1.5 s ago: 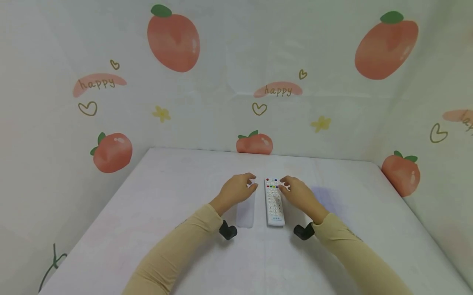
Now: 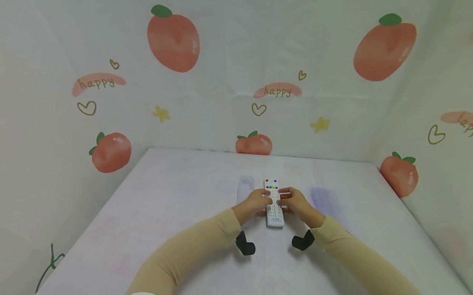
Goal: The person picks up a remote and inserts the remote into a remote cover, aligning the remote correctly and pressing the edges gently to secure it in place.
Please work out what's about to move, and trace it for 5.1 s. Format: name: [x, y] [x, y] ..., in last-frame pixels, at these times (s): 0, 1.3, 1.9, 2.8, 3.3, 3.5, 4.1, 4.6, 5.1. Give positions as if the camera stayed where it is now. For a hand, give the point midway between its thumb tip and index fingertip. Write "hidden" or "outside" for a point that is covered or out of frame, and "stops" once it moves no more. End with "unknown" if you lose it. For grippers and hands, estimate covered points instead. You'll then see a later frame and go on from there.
white remote control: [273, 202] [271, 191] [271, 187] [271, 193] stops
left hand: [270, 199] [265, 186] [265, 184] [264, 184] [265, 187] [266, 187] [243, 171] [239, 183] [238, 185]
right hand: [276, 198] [275, 190] [274, 187] [273, 183] [275, 186] [275, 186] [278, 185] [276, 186] [275, 187]

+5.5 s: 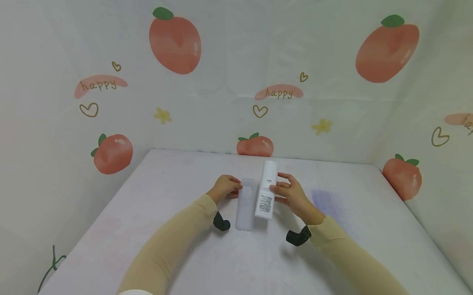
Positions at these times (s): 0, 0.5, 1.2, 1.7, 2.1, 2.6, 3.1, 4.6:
white remote control: [267, 188] [265, 165] [264, 172] [263, 171] [259, 171] [256, 175] [254, 178] [259, 162]
translucent remote cover: [246, 205] [246, 205] [246, 205] [246, 205] [246, 205] [244, 207] [241, 209] [256, 197]
left hand: [239, 186] [239, 187] [238, 187] [238, 188] [238, 189] [239, 189] [241, 188] [254, 172]
right hand: [273, 180] [273, 164] [271, 170] [268, 168] [264, 167] [259, 168] [257, 172] [267, 178]

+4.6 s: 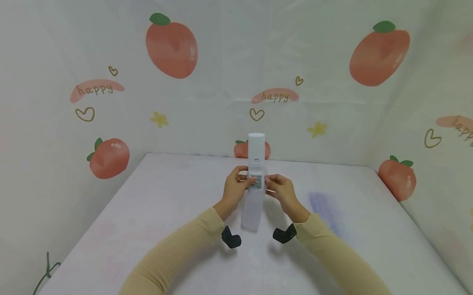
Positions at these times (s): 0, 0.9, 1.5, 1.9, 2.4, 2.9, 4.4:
white remote control: [256, 165] [264, 168] [258, 174] [260, 174] [259, 172] [261, 173] [264, 178]
translucent remote cover: [253, 199] [263, 203] [255, 210] [258, 209] [258, 207] [260, 205] [256, 210]
left hand: [252, 175] [252, 181] [249, 183] [255, 184] stops

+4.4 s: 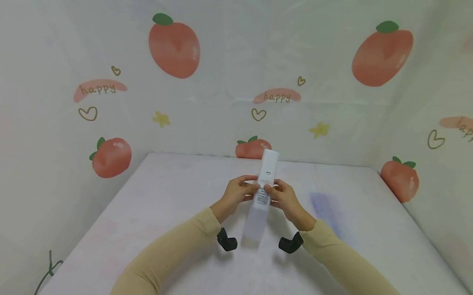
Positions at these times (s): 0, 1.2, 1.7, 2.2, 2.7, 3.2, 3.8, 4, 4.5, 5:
translucent remote cover: [258, 211] [266, 207] [267, 204] [260, 207] [266, 209] [266, 207] [262, 212] [265, 207] stops
right hand: [263, 185] [270, 172] [271, 177] [264, 180] [266, 176] [271, 179] [265, 180] stops

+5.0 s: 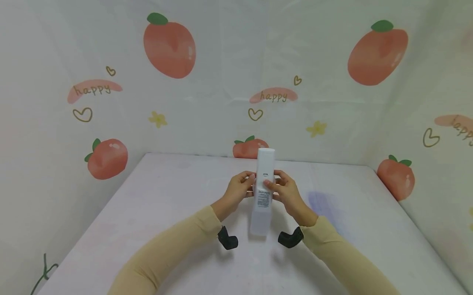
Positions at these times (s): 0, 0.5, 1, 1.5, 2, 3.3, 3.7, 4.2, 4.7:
left hand: [256, 178] [256, 182] [258, 188] [253, 177] [252, 185] [256, 186] [257, 188] [250, 181] [250, 187]

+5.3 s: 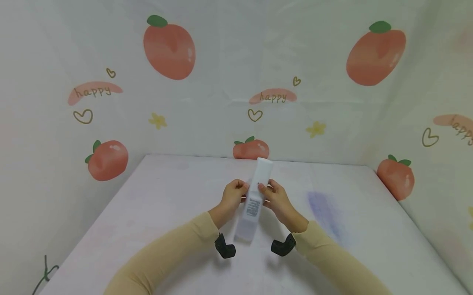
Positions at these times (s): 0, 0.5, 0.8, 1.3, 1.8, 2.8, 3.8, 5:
translucent remote cover: [250, 212] [254, 213] [257, 206] [259, 211] [258, 211] [257, 211] [258, 211] [260, 207]
left hand: [246, 185] [256, 188] [255, 182] [258, 187] [259, 187] [251, 184] [255, 189] [253, 190]
right hand: [257, 184] [259, 183] [264, 183] [264, 187] [262, 179] [260, 182] [264, 187] [266, 179]

